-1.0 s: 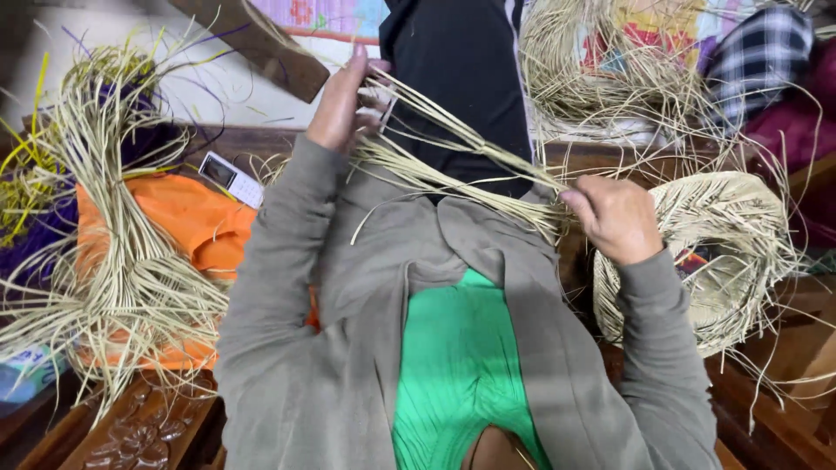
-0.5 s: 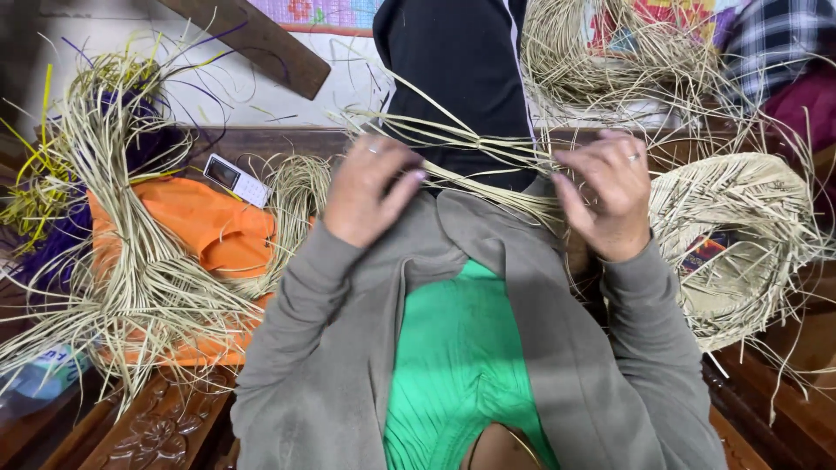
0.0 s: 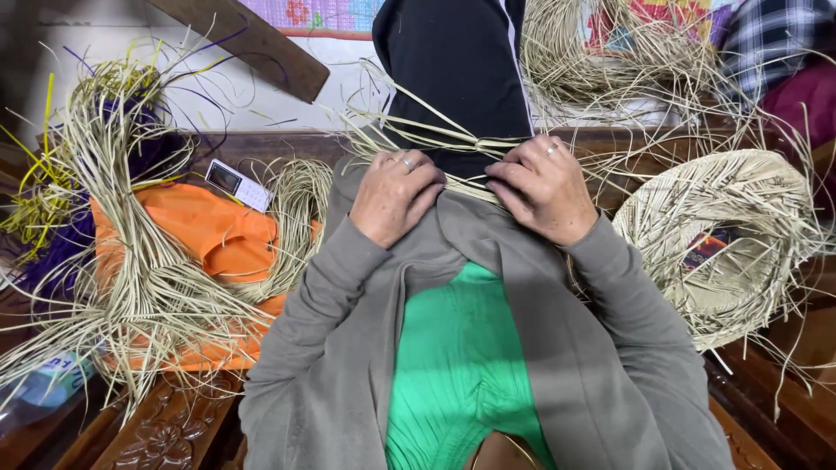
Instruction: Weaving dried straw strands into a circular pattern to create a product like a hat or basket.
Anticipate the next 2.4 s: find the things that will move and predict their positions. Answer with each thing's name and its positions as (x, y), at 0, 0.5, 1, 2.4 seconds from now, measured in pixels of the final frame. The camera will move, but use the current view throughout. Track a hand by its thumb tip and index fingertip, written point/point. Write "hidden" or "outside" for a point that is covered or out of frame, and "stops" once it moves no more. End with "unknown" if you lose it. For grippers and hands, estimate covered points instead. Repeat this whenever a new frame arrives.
left hand: (443, 185)/(439, 183) (442, 193)/(439, 191) (441, 203)/(441, 198) (438, 198)/(447, 177)
right hand: (487, 179)/(489, 170) (481, 182)/(484, 177) (469, 194)/(478, 190) (533, 225)/(531, 219)

